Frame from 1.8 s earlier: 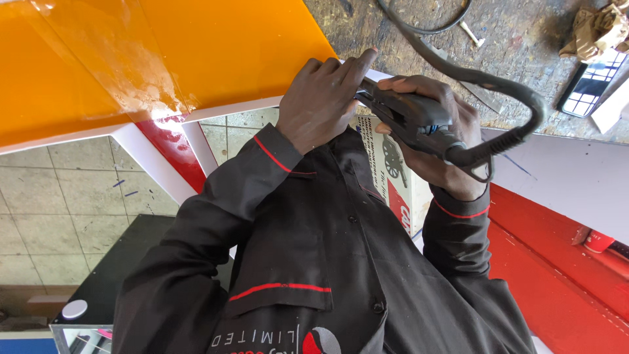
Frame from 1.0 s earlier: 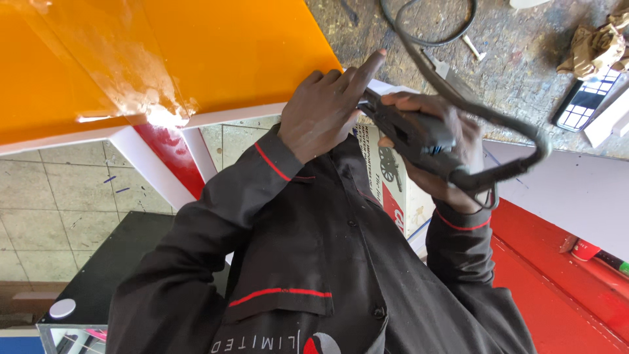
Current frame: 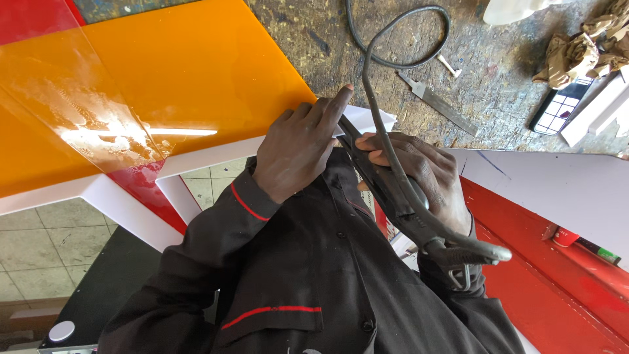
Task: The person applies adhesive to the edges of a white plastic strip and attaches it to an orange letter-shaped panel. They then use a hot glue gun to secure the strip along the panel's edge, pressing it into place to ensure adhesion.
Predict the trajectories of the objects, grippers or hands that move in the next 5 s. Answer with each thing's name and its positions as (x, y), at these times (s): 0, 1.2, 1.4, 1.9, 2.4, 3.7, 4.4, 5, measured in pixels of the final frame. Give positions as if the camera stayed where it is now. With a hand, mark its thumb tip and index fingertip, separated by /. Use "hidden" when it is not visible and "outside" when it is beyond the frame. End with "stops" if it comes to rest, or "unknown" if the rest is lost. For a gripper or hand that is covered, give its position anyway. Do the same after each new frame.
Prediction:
black corded heating tool: (391, 189) (388, 181) (386, 164) (383, 154) (382, 164) (384, 161) (389, 166) (382, 153)
white plastic strip: (254, 148) (255, 142) (256, 137) (256, 144) (254, 138) (262, 155) (261, 148) (259, 162)
left hand: (333, 137)/(349, 89) (329, 128)/(332, 100) (335, 131)/(335, 104) (323, 124)/(327, 102) (328, 112)/(325, 95) (332, 138)/(331, 127) (327, 135)/(330, 124) (302, 150)/(311, 129)
right hand: (364, 182)/(373, 155) (366, 188)/(372, 160) (354, 181)/(363, 154) (362, 175)/(379, 150) (362, 174)/(380, 159) (362, 169)/(399, 152) (361, 178)/(395, 157) (364, 163)/(392, 144)

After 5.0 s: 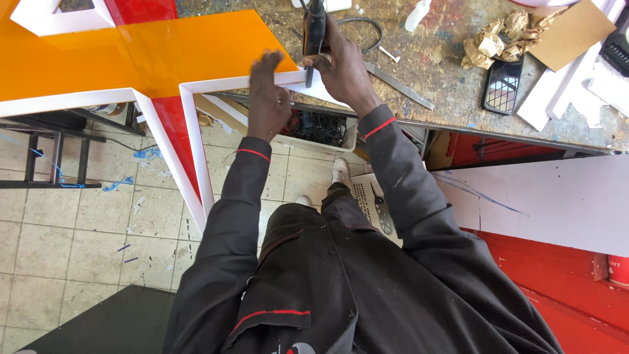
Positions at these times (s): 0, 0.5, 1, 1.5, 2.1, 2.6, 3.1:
white plastic strip: (246, 83) (259, 78) stops
left hand: (279, 86)/(280, 54) (255, 86)/(255, 62) (271, 82)/(257, 69) (219, 98)/(212, 83) (243, 107)/(204, 94) (302, 104)/(293, 96) (298, 100)/(297, 96)

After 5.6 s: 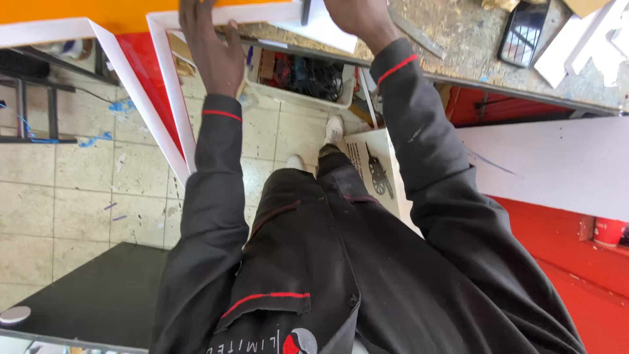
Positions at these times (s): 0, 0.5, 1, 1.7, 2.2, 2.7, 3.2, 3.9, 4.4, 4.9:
white plastic strip: (244, 13) (243, 12) (223, 16) (250, 13) (247, 15) (250, 33) (242, 28) (237, 20) stops
left hand: (226, 17)/outside (240, 27)/(233, 8) (270, 28)/(265, 5) (259, 21)/outside (292, 94)/(272, 69) (256, 67)/(238, 16) (245, 71)/(230, 11) (234, 67)/(225, 7) stops

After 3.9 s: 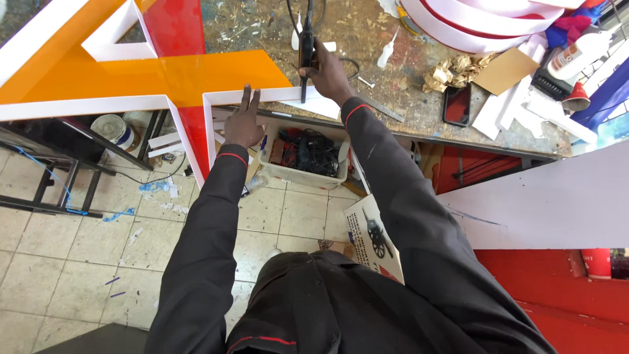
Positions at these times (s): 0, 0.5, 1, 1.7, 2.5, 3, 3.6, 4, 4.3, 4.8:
black corded heating tool: (306, 53) (305, 53) (306, 56) (312, 57) (317, 63) (318, 58) stops
left hand: (260, 125)/(258, 88) (258, 126)/(256, 89) (259, 126)/(256, 90) (267, 127)/(262, 93) (286, 105)/(290, 94) (285, 97)/(293, 92) (267, 93)/(263, 92) (236, 102)/(231, 109) (258, 96)/(255, 101) (309, 91)/(301, 67)
right hand: (300, 66)/(303, 38) (299, 68)/(303, 38) (302, 69)/(304, 42) (312, 74)/(313, 46) (308, 76)/(315, 41) (311, 75)/(314, 57) (307, 69)/(312, 56) stops

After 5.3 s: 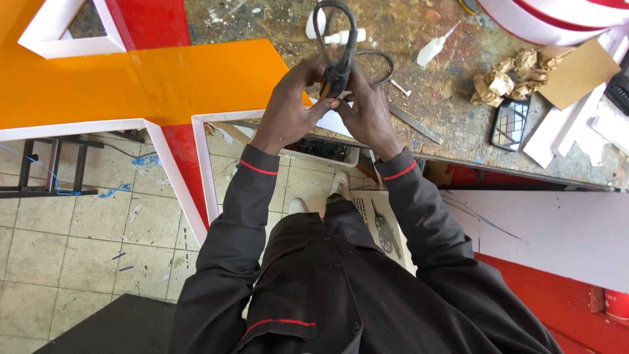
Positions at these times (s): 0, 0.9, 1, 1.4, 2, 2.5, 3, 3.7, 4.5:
black corded heating tool: (333, 81) (339, 87) (340, 86) (341, 86) (361, 70) outside outside outside hidden
white plastic strip: (261, 114) (265, 115) (264, 114) (264, 115) (281, 110) (281, 110) (287, 108) (274, 113) (307, 112)
left hand: (338, 99)/(333, 61) (337, 99)/(331, 83) (336, 98)/(331, 81) (336, 94)/(331, 81) (354, 94)/(339, 71) (297, 67)/(289, 59) (308, 96)/(306, 88) (302, 117)/(306, 111) (296, 100)/(310, 93)
right hand: (335, 97)/(338, 52) (365, 95)/(351, 93) (364, 87)/(353, 84) (354, 97)/(349, 89) (333, 98)/(336, 50) outside outside (331, 83)/(319, 88) (328, 97)/(318, 88)

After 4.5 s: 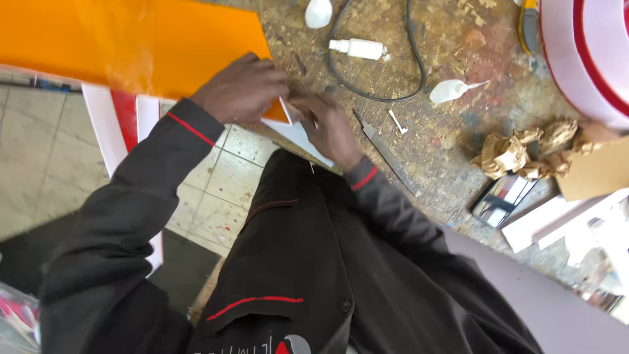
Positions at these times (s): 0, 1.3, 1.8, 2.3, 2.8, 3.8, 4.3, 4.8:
white plastic strip: (275, 122) (249, 123) (251, 122) (248, 118) (247, 120) (246, 118) (244, 116) (239, 116)
small white glue bottle with thin nozzle: (318, 13) (318, 13) (318, 13) (318, 13) (318, 13) (318, 13) (318, 13) (319, 59)
left hand: (268, 102)/(287, 98) (275, 112)/(283, 115) (292, 110)/(289, 115) (273, 106)/(287, 110) (283, 104)/(289, 110) (276, 103)/(287, 105) (272, 98)/(287, 103) (283, 101)/(285, 100)
right hand: (302, 114)/(290, 102) (294, 122)/(292, 124) (294, 121)/(292, 128) (291, 123)/(301, 120) (293, 120)/(296, 121) (294, 122)/(298, 120) (310, 119)/(310, 108) unknown

